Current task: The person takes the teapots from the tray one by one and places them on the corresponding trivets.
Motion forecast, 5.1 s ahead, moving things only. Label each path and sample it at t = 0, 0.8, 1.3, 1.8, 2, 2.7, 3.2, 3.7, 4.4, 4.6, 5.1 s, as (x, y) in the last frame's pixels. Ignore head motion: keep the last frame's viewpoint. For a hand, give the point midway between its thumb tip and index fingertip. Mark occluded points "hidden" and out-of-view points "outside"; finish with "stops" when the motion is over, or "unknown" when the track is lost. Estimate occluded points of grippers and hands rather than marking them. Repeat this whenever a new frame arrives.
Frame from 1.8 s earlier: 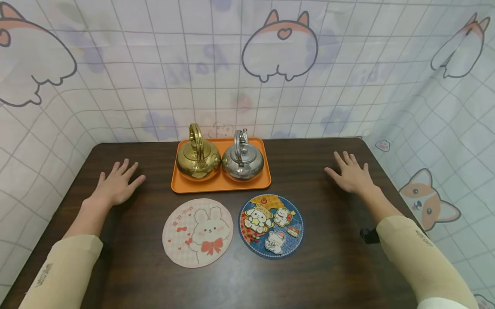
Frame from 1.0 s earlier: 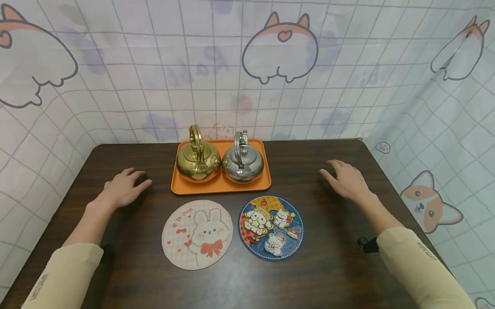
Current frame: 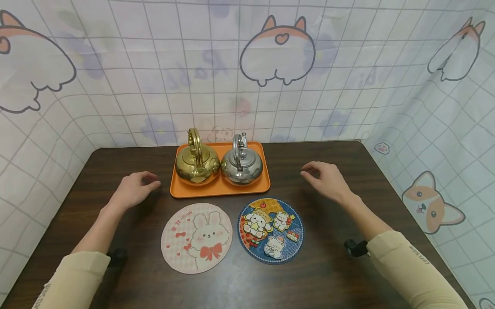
left hand: (162, 179) (170, 180) (176, 181) stops
right hand: (299, 171) (279, 171) (265, 171) (250, 173) (242, 175) (221, 182) (210, 174) (203, 165) (195, 165) stops

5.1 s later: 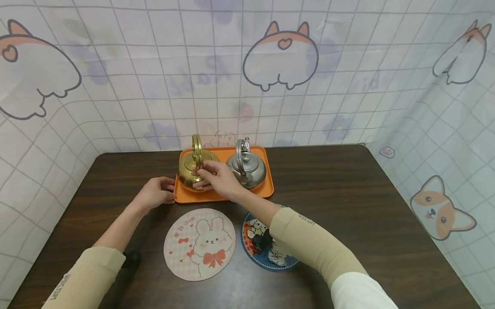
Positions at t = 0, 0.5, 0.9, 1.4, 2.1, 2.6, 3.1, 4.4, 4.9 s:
gold teapot: (199, 169) (199, 171) (199, 173) (199, 175) (200, 180) (200, 183) (201, 188) (204, 212) (202, 219)
right hand: (197, 170) (197, 172) (197, 173) (197, 177) (199, 181) (199, 186) (202, 191) (205, 215) (205, 221)

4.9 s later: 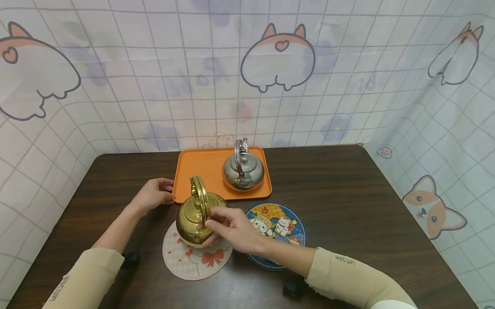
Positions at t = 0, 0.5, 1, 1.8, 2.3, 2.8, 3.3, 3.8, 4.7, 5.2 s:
gold teapot: (201, 219) (200, 223) (198, 229) (196, 233) stops
right hand: (203, 221) (202, 228) (201, 238) (193, 248) (196, 248) (220, 228) (241, 195) (242, 170) (234, 172) (238, 174)

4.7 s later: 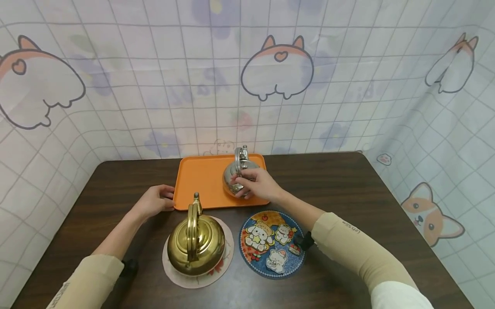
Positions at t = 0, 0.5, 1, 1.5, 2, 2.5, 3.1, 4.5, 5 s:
silver teapot: (243, 178) (245, 179) (247, 179) (255, 178) (263, 181) (268, 183) (269, 190) (279, 222) (279, 233)
right hand: (234, 178) (239, 180) (243, 179) (253, 177) (264, 180) (270, 184) (273, 194) (284, 224) (283, 234)

